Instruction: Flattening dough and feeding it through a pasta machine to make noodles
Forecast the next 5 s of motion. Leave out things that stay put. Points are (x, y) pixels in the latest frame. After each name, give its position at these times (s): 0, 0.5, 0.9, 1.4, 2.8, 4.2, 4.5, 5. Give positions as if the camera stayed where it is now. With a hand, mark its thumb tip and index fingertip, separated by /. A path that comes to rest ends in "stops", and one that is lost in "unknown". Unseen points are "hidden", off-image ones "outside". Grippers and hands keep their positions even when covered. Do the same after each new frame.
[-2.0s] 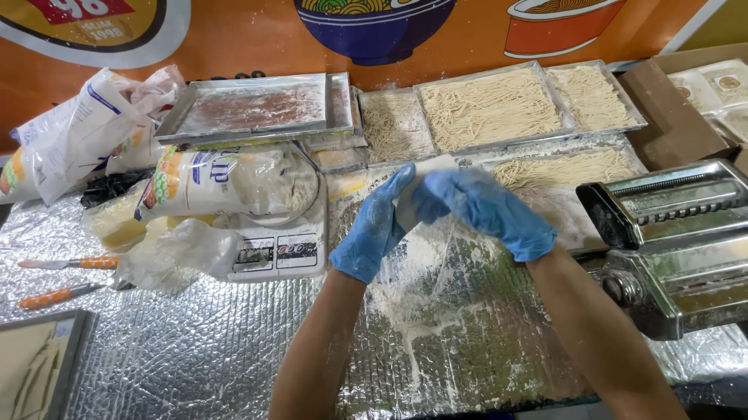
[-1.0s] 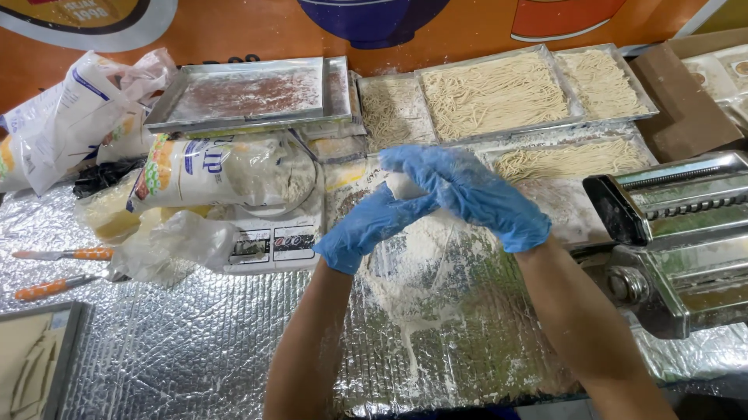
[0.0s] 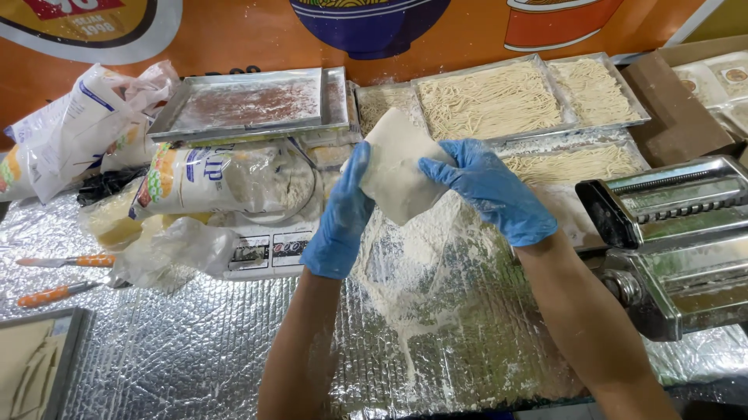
flat pale dough sheet: (401, 166) (416, 211) (409, 205) (418, 203) (374, 166) (370, 162) (373, 164) (387, 173)
left hand: (372, 159)/(384, 145) (405, 151)/(424, 158) (379, 151)/(437, 175) (401, 185)/(423, 174) (350, 139)/(362, 134) (336, 136)/(352, 132) (339, 138)/(354, 133) (358, 146)/(378, 146)
right hand: (409, 166)/(409, 167) (401, 175)/(394, 179) (387, 204)/(387, 214) (415, 169)/(397, 167) (407, 233)/(398, 232) (379, 195)/(382, 184) (387, 176)/(388, 170) (398, 224)/(399, 222)

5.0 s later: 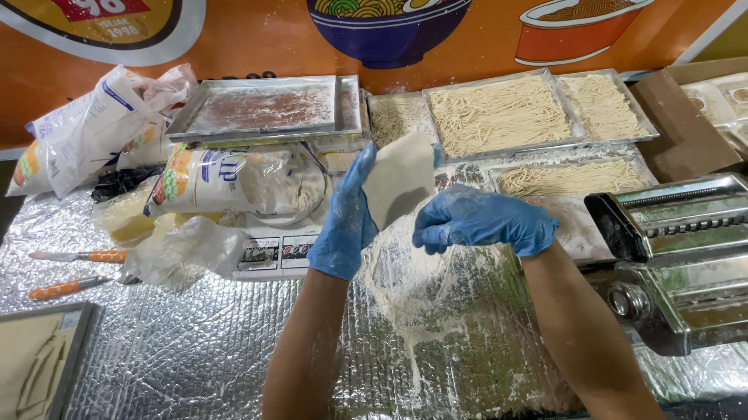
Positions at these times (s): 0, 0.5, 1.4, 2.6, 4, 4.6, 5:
flat pale dough sheet: (400, 178) (424, 181) (399, 167) (420, 218) (396, 175) (425, 228) (414, 197)
left hand: (374, 151)/(392, 153) (386, 161)/(443, 194) (369, 151)/(375, 158) (389, 157)/(433, 179) (364, 156)/(385, 152) (408, 158)/(450, 164) (407, 179)/(416, 172)
right hand: (410, 229)/(409, 227) (396, 215)/(387, 220) (426, 170)/(430, 175) (407, 183)/(393, 174) (432, 216)/(425, 216) (407, 189)/(398, 190) (435, 194)/(413, 186)

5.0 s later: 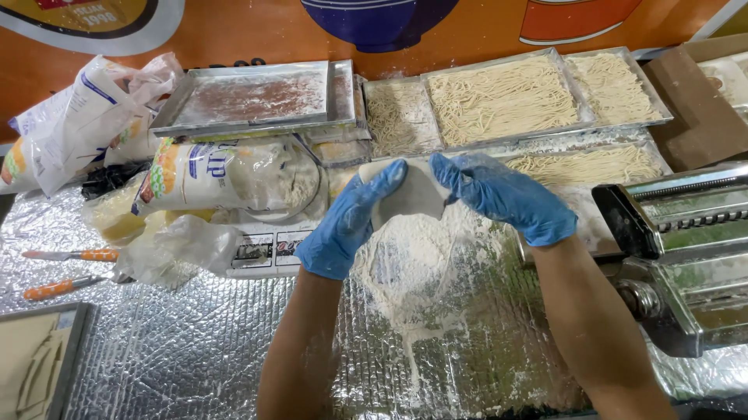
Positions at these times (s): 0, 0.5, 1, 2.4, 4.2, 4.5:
flat pale dough sheet: (409, 190) (394, 155) (391, 168) (397, 180) outside outside
left hand: (402, 170)/(412, 161) (375, 134)/(392, 133) (402, 177)/(388, 136) (359, 134)/(398, 130) outside outside
right hand: (430, 189)/(408, 178) (402, 175)/(409, 139) (409, 191)/(405, 185) (417, 200)/(416, 215) (705, 335)/(713, 319) outside

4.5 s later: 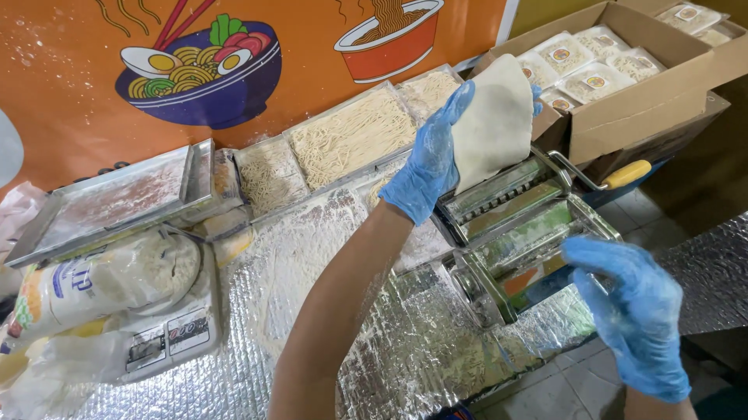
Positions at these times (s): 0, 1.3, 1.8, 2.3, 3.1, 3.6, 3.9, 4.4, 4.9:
flat pale dough sheet: (494, 123) (495, 111) (499, 120) (500, 202) (495, 210) (490, 204) (484, 208) stops
pasta machine crank with yellow grip: (603, 184) (585, 77) (587, 182) (582, 81) (640, 112) (595, 183) (649, 117) (643, 130) (636, 149)
left hand: (521, 112)/(510, 114) (523, 107)/(514, 98) (463, 129)/(482, 106) (549, 245)/(576, 215) (564, 305)/(575, 245) (560, 306)/(573, 243) (560, 311)/(569, 241) (562, 340)/(571, 260) (422, 254)/(422, 233)
right hand: (574, 278)/(574, 256) (597, 79)/(595, 62) (599, 193)/(604, 178) (589, 72)/(599, 69) (640, 85)/(668, 82) (605, 187)/(610, 177) (675, 108)/(681, 109) (546, 138)/(552, 132) (663, 123)/(667, 131)

